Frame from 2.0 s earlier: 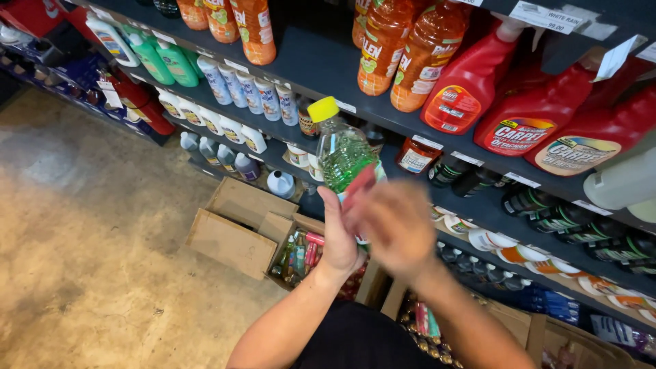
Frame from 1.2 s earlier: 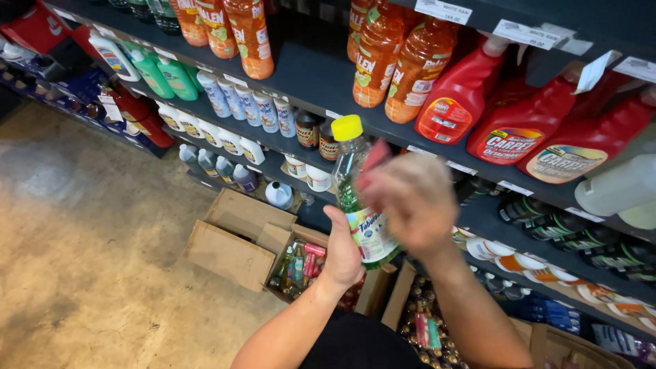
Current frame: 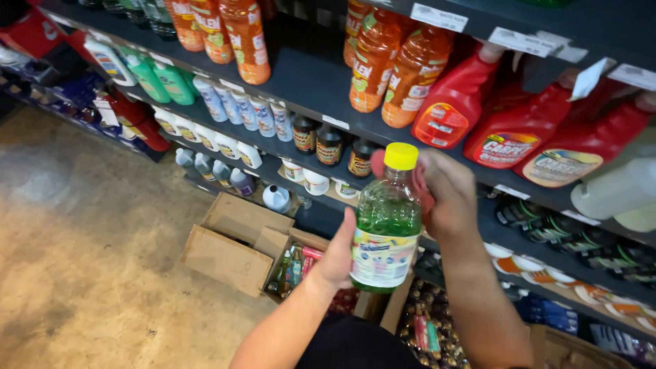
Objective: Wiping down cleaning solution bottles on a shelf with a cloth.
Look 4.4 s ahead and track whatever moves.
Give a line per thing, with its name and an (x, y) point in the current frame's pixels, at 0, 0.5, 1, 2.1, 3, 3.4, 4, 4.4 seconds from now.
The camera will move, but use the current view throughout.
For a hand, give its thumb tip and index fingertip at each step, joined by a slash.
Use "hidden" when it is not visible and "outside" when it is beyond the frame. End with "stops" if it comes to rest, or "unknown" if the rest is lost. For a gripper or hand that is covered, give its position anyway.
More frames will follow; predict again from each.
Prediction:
red cloth: (415, 179) (402, 213) (465, 261) outside outside outside outside outside
green Fabuloso bottle with yellow cap: (387, 225) (368, 195) (454, 175) outside outside outside stops
left hand: (349, 210)/(401, 220) (333, 193)/(385, 187) (400, 185)/(435, 169) outside outside outside outside outside
right hand: (423, 158)/(403, 154) (400, 220)/(409, 196) (428, 251)/(473, 216) outside outside outside outside outside

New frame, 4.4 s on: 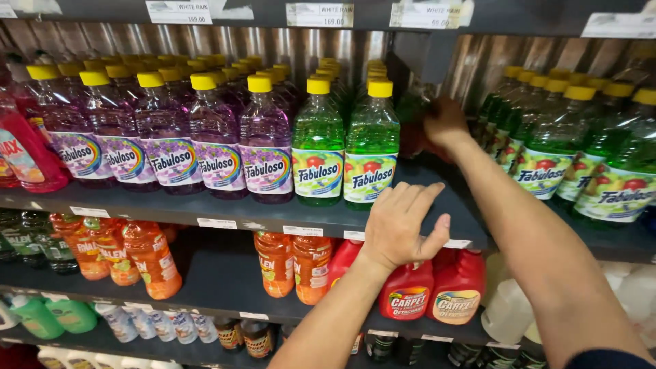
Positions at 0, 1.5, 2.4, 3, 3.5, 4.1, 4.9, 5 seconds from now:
red cloth: (418, 141) outside outside outside (320, 365) outside (332, 362) outside
green Fabuloso bottle with yellow cap: (412, 108) (297, 362) outside outside outside outside outside outside
left hand: (446, 218)/(440, 185) outside/(311, 366) outside outside outside outside outside outside
right hand: (425, 118)/(425, 111) outside outside/(280, 356) outside/(291, 366) (319, 355)/(308, 341) outside (323, 366)/(323, 332) outside/(332, 343)

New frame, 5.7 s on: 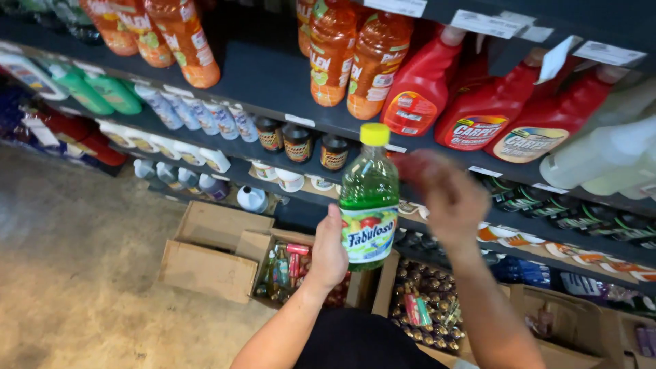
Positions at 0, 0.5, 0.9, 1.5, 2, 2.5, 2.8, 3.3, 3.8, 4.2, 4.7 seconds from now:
red cloth: (412, 169) (405, 175) (413, 173) (503, 172) (497, 179) (375, 230) (415, 161) (431, 157) (402, 226) (382, 173) (372, 230)
green Fabuloso bottle with yellow cap: (369, 200) (390, 222) (398, 217) (420, 238) (438, 240) (379, 167) (381, 172) (396, 182) (368, 155) (376, 194) (382, 188)
left hand: (328, 206)/(364, 207) (356, 223)/(389, 216) (375, 228)/(387, 207) (378, 223)/(409, 235) (400, 226)/(429, 243) (335, 195)/(364, 204) (369, 184)/(387, 166) (383, 192)/(399, 180) (358, 172)/(362, 151) (341, 182)/(390, 167) (337, 188)/(371, 182)
right hand: (431, 169)/(424, 156) (414, 182)/(410, 141) (407, 183)/(420, 138) (515, 171)/(510, 144) (490, 187)/(505, 149) (374, 249)/(366, 227) (420, 164)/(424, 135) (446, 163)/(457, 128) (403, 225)/(428, 196) (382, 177)/(386, 158) (372, 244)/(371, 229)

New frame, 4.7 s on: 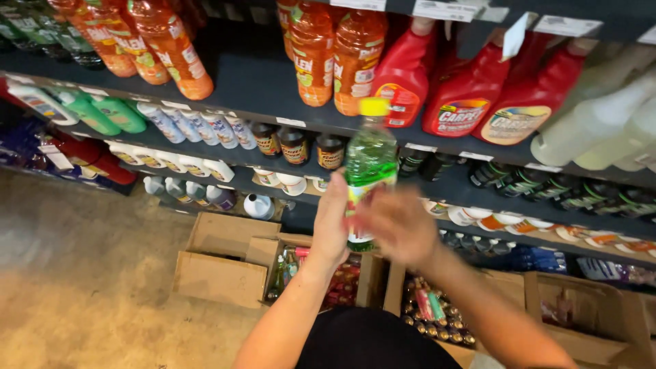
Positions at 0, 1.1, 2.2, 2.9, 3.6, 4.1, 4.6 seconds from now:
red cloth: (363, 213) (368, 231) (373, 235) (397, 189) (389, 186) (357, 224) (360, 235)
green Fabuloso bottle with yellow cap: (370, 174) (346, 172) (337, 167) (310, 160) (318, 168) (317, 168) (304, 158)
left hand: (326, 177)/(360, 170) (316, 177)/(344, 170) (308, 171)/(330, 151) (288, 175)/(312, 133) (273, 177)/(338, 149) (272, 182)/(342, 152) (299, 173)/(321, 134)
right hand: (365, 227)/(360, 212) (367, 229)/(373, 221) (371, 228)/(378, 209) (392, 192)/(400, 175) (388, 190)/(391, 192) (354, 240)/(352, 231) (378, 203)/(359, 200)

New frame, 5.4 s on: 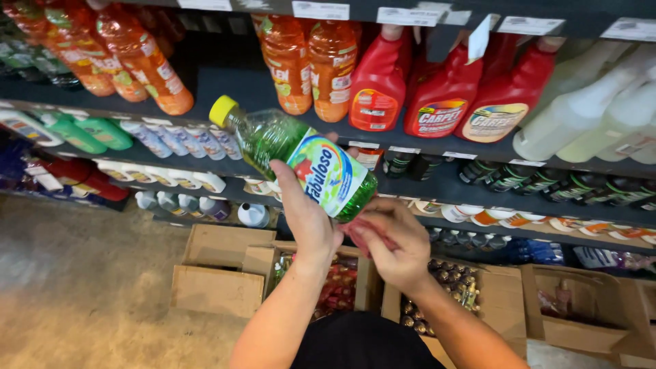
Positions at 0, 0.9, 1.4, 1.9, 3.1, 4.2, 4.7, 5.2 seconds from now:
red cloth: (367, 236) outside outside outside (435, 248) outside outside outside
green Fabuloso bottle with yellow cap: (301, 162) outside outside outside outside stops
left hand: (274, 162)/(329, 137) outside outside outside (478, 198)/(470, 156) (327, 215)/(308, 192) outside outside
right hand: (360, 227)/(364, 213) outside outside outside (447, 238)/(444, 233) outside outside outside

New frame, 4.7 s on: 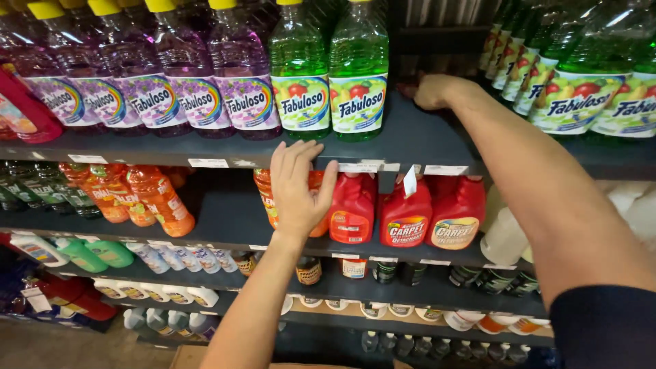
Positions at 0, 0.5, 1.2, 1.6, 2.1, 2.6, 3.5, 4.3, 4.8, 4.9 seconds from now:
red cloth: (408, 88) (405, 85) (396, 137) (464, 132) (430, 92) (412, 87) (401, 121) (372, 361) (351, 310) (358, 315)
green Fabuloso bottle with yellow cap: (359, 72) (359, 72) (359, 72) (359, 72) (359, 72) (359, 72) (373, 76) (329, 325) (341, 352) (339, 358)
left hand: (336, 164)/(321, 146) (332, 162)/(320, 154) (334, 164)/(324, 152) (338, 164)/(327, 149) (334, 158)/(325, 147) (337, 159)/(328, 147) (343, 173)/(325, 146) (336, 331)/(339, 317) (353, 357)/(348, 338) (353, 363)/(348, 346)
right hand: (404, 90)/(420, 81) (397, 85)/(406, 73) (411, 156)/(403, 142) (472, 148)/(480, 129) (426, 98)/(433, 87) (406, 89)/(405, 77) (385, 91)/(400, 71) (361, 331)/(360, 318) (359, 330)/(357, 291) (361, 332)/(360, 293)

